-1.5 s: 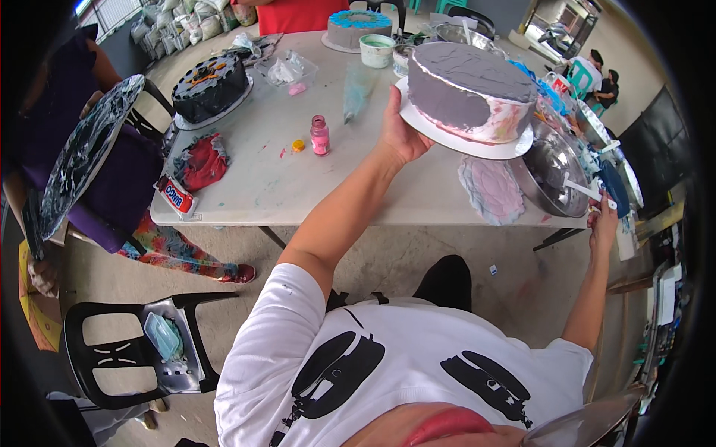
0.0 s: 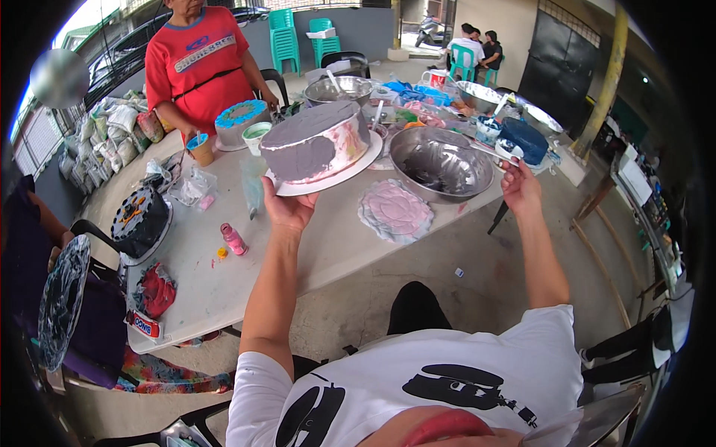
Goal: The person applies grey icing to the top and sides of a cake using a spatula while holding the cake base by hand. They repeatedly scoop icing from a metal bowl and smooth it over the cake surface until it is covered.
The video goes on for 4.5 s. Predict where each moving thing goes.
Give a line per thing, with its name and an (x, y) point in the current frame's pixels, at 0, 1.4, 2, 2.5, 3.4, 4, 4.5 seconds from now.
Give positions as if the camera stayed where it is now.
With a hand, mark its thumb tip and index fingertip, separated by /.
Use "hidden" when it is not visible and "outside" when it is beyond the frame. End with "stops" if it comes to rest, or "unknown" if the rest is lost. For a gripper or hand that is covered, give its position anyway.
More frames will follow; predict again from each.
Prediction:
white spatula: (488, 153) (396, 101) (385, 92) (384, 86) (382, 62) (405, 81) (371, 86)
right hand: (522, 161)/(514, 159) (411, 74)/(412, 80) (392, 51)/(396, 64) (389, 37)/(393, 50) (384, 3)/(394, 18) (423, 16)/(423, 33) (366, 44)/(376, 56)

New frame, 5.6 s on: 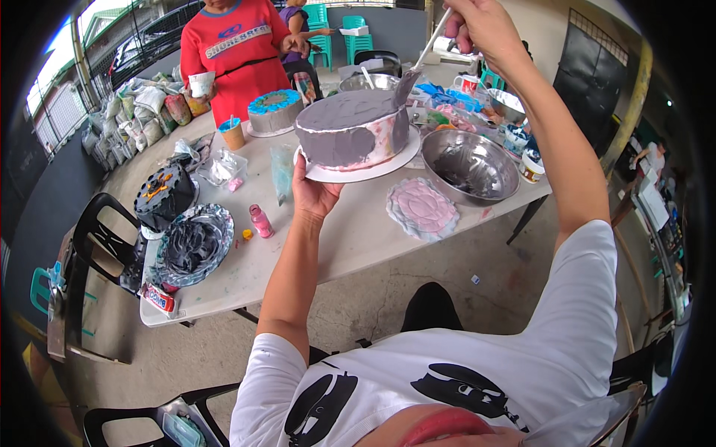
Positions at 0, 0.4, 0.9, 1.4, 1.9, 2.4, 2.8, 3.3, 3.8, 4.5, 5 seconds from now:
white spatula: (425, 55) (424, 74) (415, 56) (420, 63) (431, 69) (420, 56) (417, 75) (429, 58) (522, 170) (509, 190) (519, 188)
right hand: outside/(448, 11) (427, 24)/(435, 41) outside/(431, 14) (419, 13)/(432, 30) (436, 12)/(444, 31) outside/(441, 9) (415, 29)/(425, 47) outside/(455, 11) (547, 158)/(542, 158) (530, 189)/(527, 184) (535, 177)/(532, 177)

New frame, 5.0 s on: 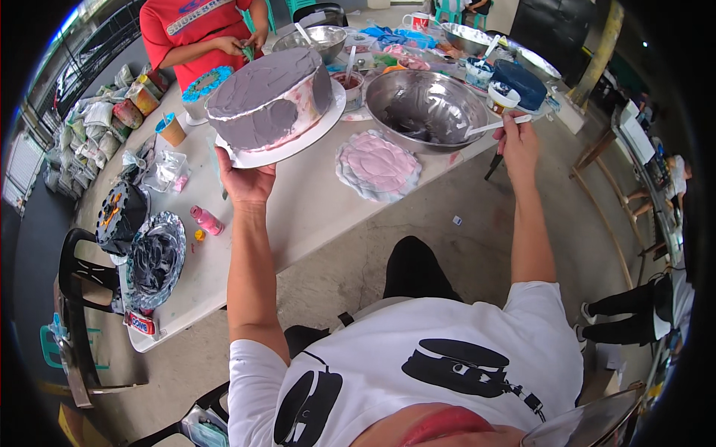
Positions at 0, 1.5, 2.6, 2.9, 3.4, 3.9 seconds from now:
white spatula: (488, 127) (478, 127) (463, 122) (480, 128) (405, 73) (351, 53)
right hand: (506, 114)/(502, 114) (513, 142)/(504, 138) (504, 146)/(497, 141) (513, 142)/(504, 137) (472, 58)/(455, 57) (378, 15)/(375, 24)

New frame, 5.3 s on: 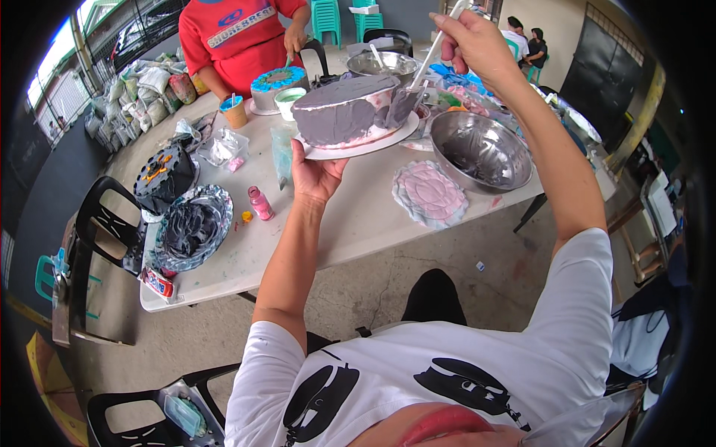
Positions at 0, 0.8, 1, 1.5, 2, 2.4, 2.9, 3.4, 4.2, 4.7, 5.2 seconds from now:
white spatula: (426, 63) (418, 58) (425, 58) (416, 57) (407, 40) (393, 52) (422, 53) (412, 51) (450, 50) (429, 50) (439, 49)
right hand: (435, 17)/(442, 35) (423, 14)/(430, 30) (437, 5)/(444, 22) (412, 14)/(424, 30) outside (393, 5)/(403, 20) outside/(439, 7) outside/(415, 9) outside/(478, 2) outside/(439, 16) outside

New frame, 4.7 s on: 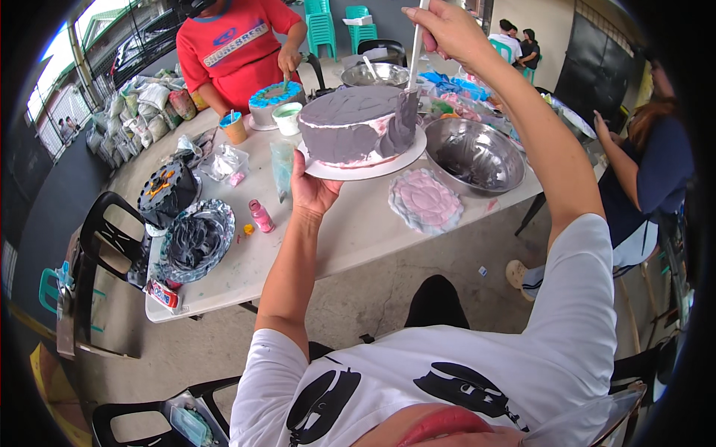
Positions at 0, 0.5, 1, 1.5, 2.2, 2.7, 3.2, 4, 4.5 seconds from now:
white spatula: (415, 61) (424, 60) (413, 61) (446, 67) (395, 76) (395, 74) (402, 68) (395, 67) (433, 47)
right hand: (412, 8)/(423, 28) outside/(438, 6) (409, 1)/(420, 17) (474, 10)/(471, 24) (387, 37)/(398, 48) (383, 34)/(395, 48) (403, 3)/(412, 19) outside/(395, 12) outside

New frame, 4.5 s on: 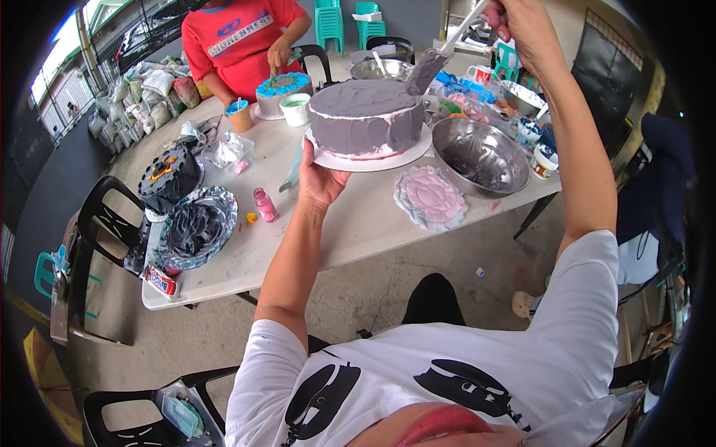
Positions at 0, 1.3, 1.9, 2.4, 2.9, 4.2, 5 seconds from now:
grey iced cake on white board: (366, 122) (355, 126) (346, 115) (339, 114) (343, 114) stops
white spatula: (450, 46) (505, 184) stops
left hand: (305, 139)/(336, 128) (296, 145)/(326, 138) (285, 146)/(320, 131) (281, 144)/(316, 130) (293, 143)/(320, 131) (288, 145)/(312, 131) (288, 146)/(312, 132)
right hand: outside/(491, 1) (399, 283)/(394, 285) (399, 144)/(385, 148) (399, 141)/(380, 143) (404, 143)/(387, 143) (413, 139)/(393, 134) (412, 138)/(391, 134)

